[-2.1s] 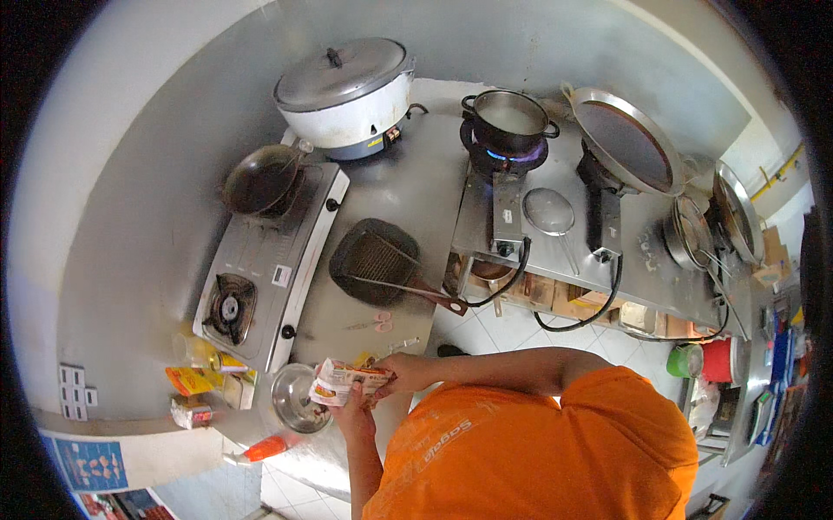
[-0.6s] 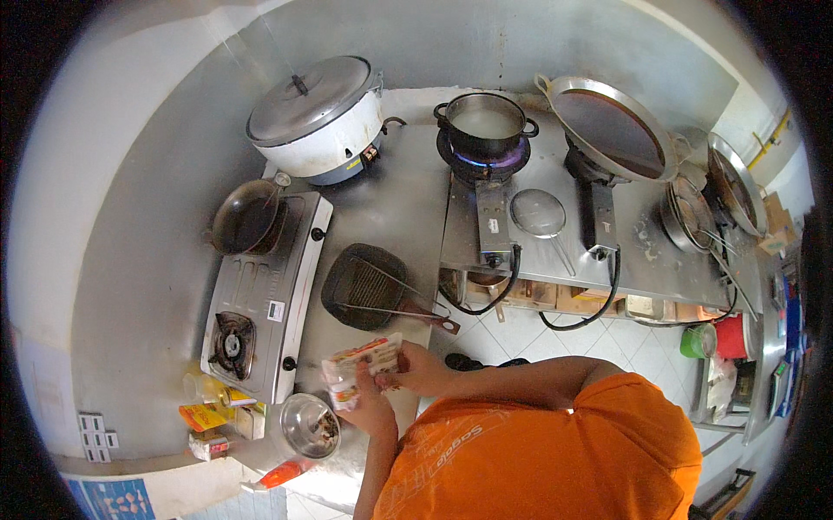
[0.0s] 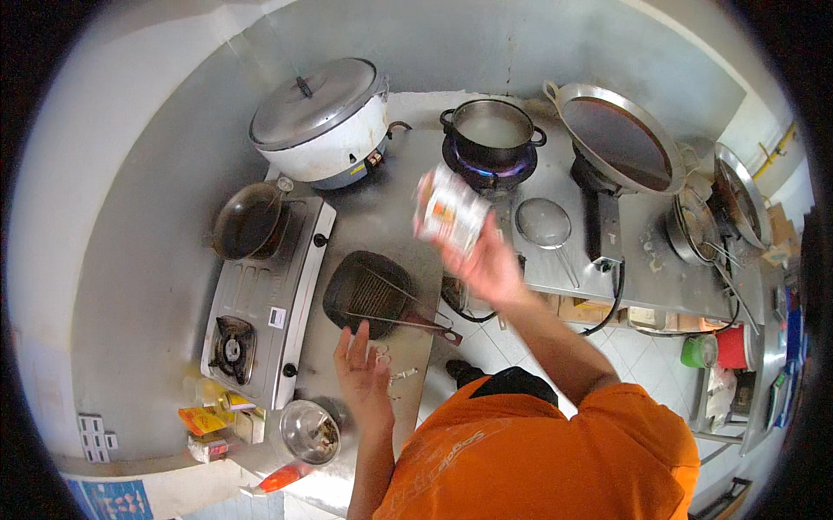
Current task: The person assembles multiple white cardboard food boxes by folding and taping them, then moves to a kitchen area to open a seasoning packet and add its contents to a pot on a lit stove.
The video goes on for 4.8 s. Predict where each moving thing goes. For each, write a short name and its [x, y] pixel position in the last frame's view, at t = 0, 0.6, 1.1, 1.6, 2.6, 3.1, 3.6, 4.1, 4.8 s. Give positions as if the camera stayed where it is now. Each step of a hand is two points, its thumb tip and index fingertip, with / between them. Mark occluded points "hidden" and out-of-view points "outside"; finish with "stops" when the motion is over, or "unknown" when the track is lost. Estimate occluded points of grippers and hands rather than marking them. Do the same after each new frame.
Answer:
instant noodle packet: [450, 211] [503, 95] [342, 368] [368, 395] stops
left hand: [386, 358]/[348, 332] [363, 459]/[359, 457] [399, 487]/[397, 489] [452, 513]/[450, 517] [449, 507]/[448, 508] [465, 499]/[464, 502] stops
right hand: [493, 213]/[456, 206] [510, 77]/[510, 76] [363, 385]/[351, 371] [304, 326]/[285, 315] [300, 314]/[289, 308] stops

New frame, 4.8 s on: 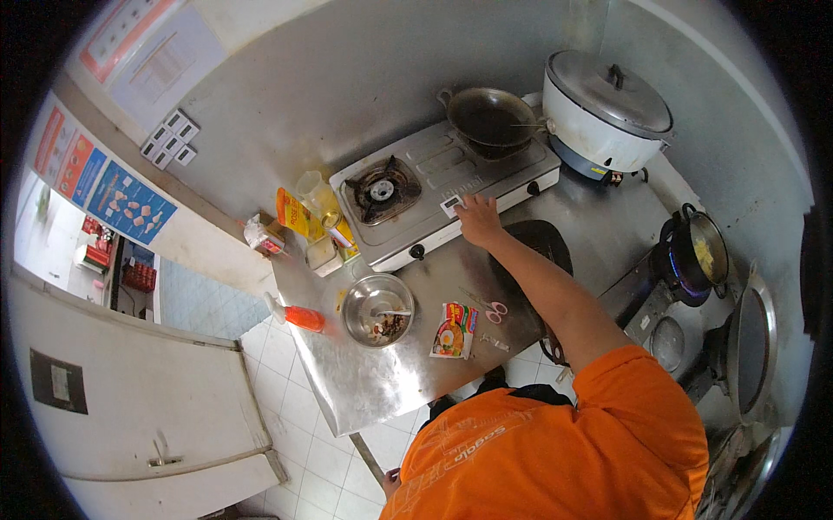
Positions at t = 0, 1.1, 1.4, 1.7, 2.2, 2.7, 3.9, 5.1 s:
left hand: [402, 467]/[399, 467] [383, 439]/[381, 439] [382, 430]/[379, 429] [392, 439]/[388, 438] [402, 450]/[396, 447] [424, 484]/[418, 478] [600, 331]/[593, 334] [592, 321]/[588, 326]
right hand: [466, 220]/[458, 207] [622, 346]/[616, 350] [616, 337]/[609, 347] [611, 336]/[599, 330] [541, 391]/[539, 395] outside outside outside

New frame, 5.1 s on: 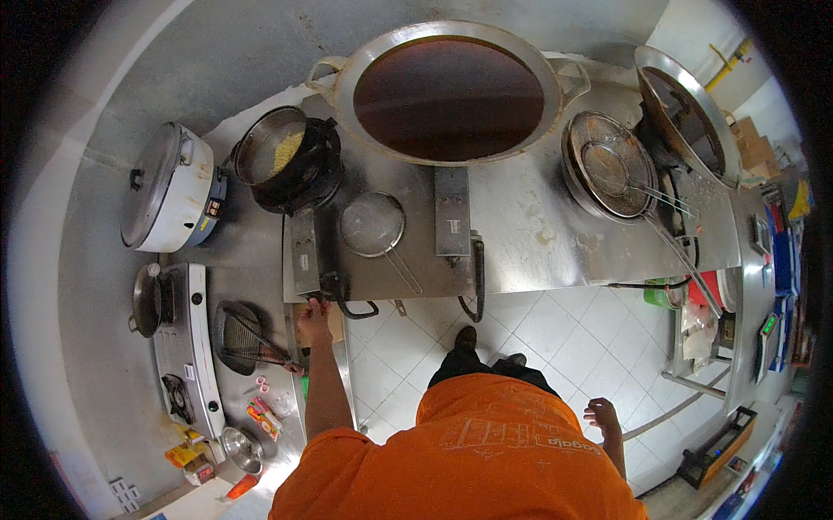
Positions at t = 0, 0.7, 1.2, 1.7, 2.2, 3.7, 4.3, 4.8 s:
right hand: [590, 405]/[590, 403] [576, 425]/[575, 425] [576, 428]/[575, 426] [569, 436]/[567, 435] [573, 431]/[572, 430] [568, 436]/[566, 436] [570, 435]/[567, 434] [569, 446]/[566, 446]

